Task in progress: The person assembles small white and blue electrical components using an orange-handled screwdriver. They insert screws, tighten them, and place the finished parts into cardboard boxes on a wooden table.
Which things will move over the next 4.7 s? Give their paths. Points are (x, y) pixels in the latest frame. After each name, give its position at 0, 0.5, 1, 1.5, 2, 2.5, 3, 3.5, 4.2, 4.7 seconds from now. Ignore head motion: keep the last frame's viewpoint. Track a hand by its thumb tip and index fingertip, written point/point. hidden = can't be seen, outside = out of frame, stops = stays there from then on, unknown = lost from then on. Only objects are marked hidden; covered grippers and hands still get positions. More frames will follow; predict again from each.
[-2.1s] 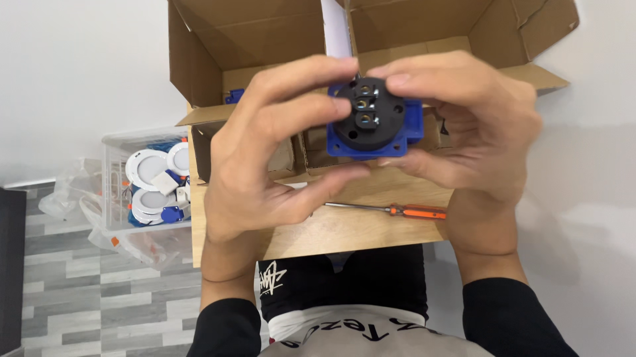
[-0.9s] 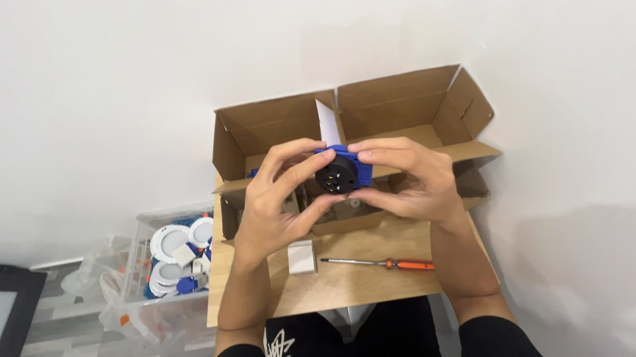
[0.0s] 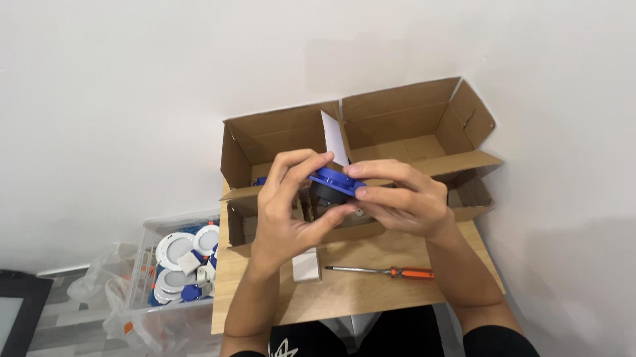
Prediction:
blue socket insert with black back: (335, 185) (341, 186) (343, 187) (341, 179) (306, 153) (280, 170) stops
white plastic socket housing: (306, 265) (306, 265) (306, 265) (306, 265) (306, 265) (306, 265) (301, 273) (293, 244) (336, 175) (340, 170)
left hand: (354, 206)/(327, 154) (348, 199)/(346, 181) (346, 211)/(334, 161) (337, 188)/(333, 167) (311, 168)/(302, 132) (283, 149)/(276, 130) (286, 150)/(280, 135) (279, 154)/(270, 141) (342, 199)/(331, 138) (347, 189)/(337, 163)
right hand: (347, 197)/(353, 194) (348, 212)/(350, 163) (345, 202)/(354, 168) (343, 197)/(345, 152) (318, 199)/(321, 156) (309, 288)/(288, 254) (316, 286)/(293, 265) (313, 270)/(282, 227) (348, 201)/(358, 148) (369, 197)/(352, 129)

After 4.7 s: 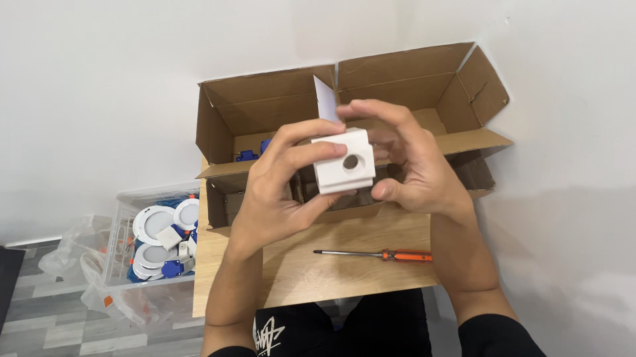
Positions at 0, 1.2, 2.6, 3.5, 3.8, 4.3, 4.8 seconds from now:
white plastic socket housing: (344, 161) (346, 154) (331, 149) (368, 124) (392, 126) stops
left hand: (348, 180)/(339, 150) (329, 169)/(342, 156) (343, 167)/(331, 112) (243, 134)/(222, 125) (220, 145)/(201, 142) (195, 227)/(173, 222) (136, 243)/(122, 242)
right hand: (377, 195)/(358, 106) (362, 173)/(349, 116) (341, 175)/(348, 119) (354, 129)/(356, 96) (360, 121)/(366, 92) (370, 124)/(370, 101) (390, 226)/(377, 202)

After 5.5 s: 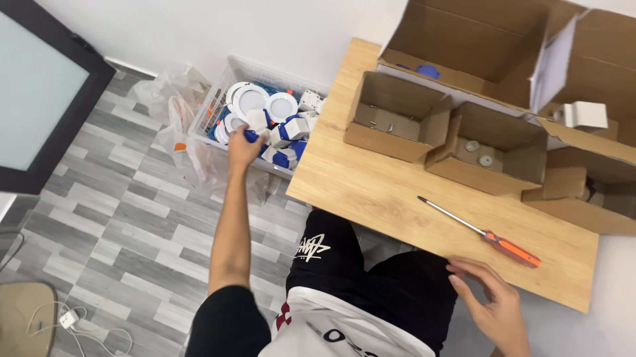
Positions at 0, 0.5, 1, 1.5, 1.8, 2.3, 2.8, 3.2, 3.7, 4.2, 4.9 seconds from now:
white socket box with blue lid: (254, 137) (358, 198) (443, 246) (439, 240) (438, 238) (437, 236) (438, 237) stops
small round white cap: hidden (353, 195) (430, 243) (432, 238) (431, 239) (432, 240) (431, 239) (435, 238) (434, 212) (440, 193) (451, 167)
left hand: (265, 135)/(248, 125) (349, 199)/(356, 180) (442, 251)/(445, 227) (455, 248)/(463, 236) (456, 250)/(455, 234) (459, 252)/(446, 229) (459, 254)/(443, 227) (461, 250)/(469, 234) (461, 225)/(470, 208) (463, 208)/(473, 187) (505, 176)/(517, 165)
right hand: (453, 281)/(451, 268) (429, 270)/(432, 255) (429, 260)/(453, 230) (424, 252)/(450, 224) (423, 252)/(447, 225) (427, 251)/(448, 225) (429, 249)/(449, 225) (426, 251)/(451, 225) stops

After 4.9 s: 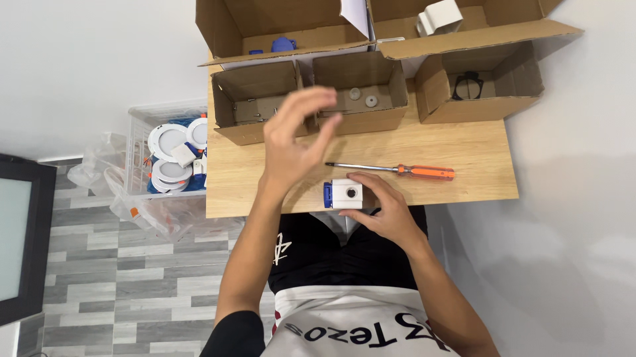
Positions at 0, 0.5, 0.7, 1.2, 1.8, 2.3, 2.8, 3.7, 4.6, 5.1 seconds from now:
white socket box with blue lid: (344, 194) (342, 196) (335, 185) (307, 166) (323, 171) stops
orange-handled screwdriver: (392, 169) (392, 169) (392, 170) (420, 168) (417, 193) (414, 194) (414, 195) stops
small round white cap: (329, 124) (325, 103) stops
left hand: (340, 116)/(337, 103) (339, 208)/(351, 204) (341, 200)/(345, 186) (330, 188)/(305, 156) (337, 185)/(319, 171) (343, 191)/(319, 174) stops
right hand: (343, 212)/(350, 175) (410, 186)/(424, 156) (413, 183)/(417, 160) (441, 183)/(455, 174) (454, 197)/(457, 189) (448, 195)/(448, 186) (441, 204)/(446, 191) (436, 212)/(443, 179) (448, 197)/(440, 192) (449, 203)/(439, 187)

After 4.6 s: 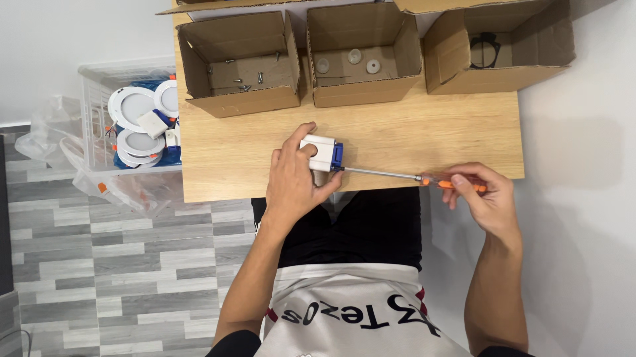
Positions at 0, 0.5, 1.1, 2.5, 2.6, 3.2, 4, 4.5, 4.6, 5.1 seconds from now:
orange-handled screwdriver: (415, 178) (415, 178) (415, 175) (412, 183) (414, 183) (415, 183) (399, 185) (422, 176) (423, 176) (435, 171)
small metal screw: hidden (336, 168) (336, 168) (334, 168) (335, 169) (336, 168) (333, 175) (261, 80) hidden hidden
left hand: (339, 172)/(315, 153) (338, 172)/(314, 153) (339, 172)/(314, 152) (337, 172)/(313, 153) (337, 172)/(313, 153) (338, 172)/(313, 153) (332, 172)/(351, 163) (263, 50)/(268, 41) (263, 44)/(254, 26) (337, 171)/(330, 141)
right hand: (456, 177)/(448, 171) (458, 184)/(447, 165) (451, 186)/(450, 159) (463, 178)/(444, 179) (456, 187)/(449, 177) (452, 194)/(448, 181) (427, 203)/(436, 194) (451, 203)/(460, 197) (452, 203)/(463, 197) (484, 185)/(476, 176)

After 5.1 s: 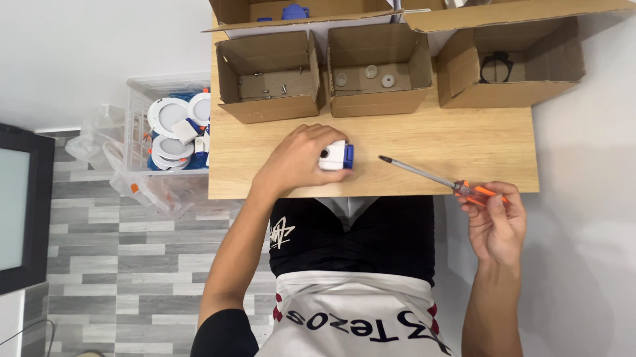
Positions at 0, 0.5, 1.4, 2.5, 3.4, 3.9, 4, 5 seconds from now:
white socket box with blue lid: (336, 156) (347, 158) stops
left hand: (350, 175)/(345, 148) (366, 179)/(358, 152) (366, 180)/(358, 156) stops
right hand: (495, 197)/(488, 189) (500, 198)/(492, 194) (487, 191)/(482, 187) (464, 204)/(473, 190) (475, 183)/(465, 191) (471, 203)/(472, 172) (479, 181)/(459, 188) (476, 198)/(477, 190)

